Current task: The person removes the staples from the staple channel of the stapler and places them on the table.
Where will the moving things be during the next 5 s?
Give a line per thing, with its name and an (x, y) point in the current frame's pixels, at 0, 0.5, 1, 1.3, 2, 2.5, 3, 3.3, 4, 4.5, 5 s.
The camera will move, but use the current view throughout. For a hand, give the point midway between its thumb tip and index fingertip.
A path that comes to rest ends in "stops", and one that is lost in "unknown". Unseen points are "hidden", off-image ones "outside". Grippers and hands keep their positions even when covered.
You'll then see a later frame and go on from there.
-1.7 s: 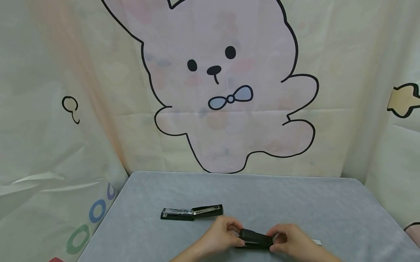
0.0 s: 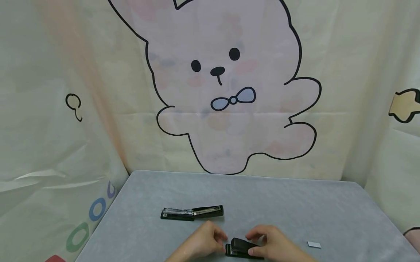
right hand: (251, 248) (246, 248) (245, 250) (246, 250) (255, 244) (266, 244) (278, 245) (284, 247) (291, 256) (293, 256) (288, 243)

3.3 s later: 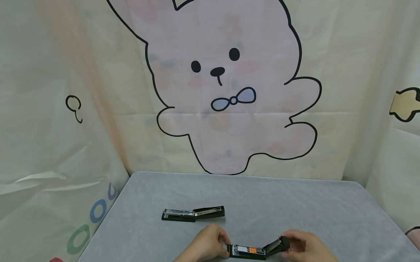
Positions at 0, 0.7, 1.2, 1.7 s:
right hand: (286, 247) (293, 257) (295, 256) (290, 244)

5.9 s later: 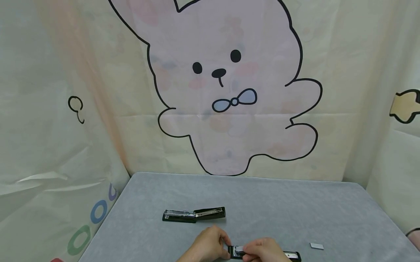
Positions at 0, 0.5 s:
right hand: (246, 253) (254, 251)

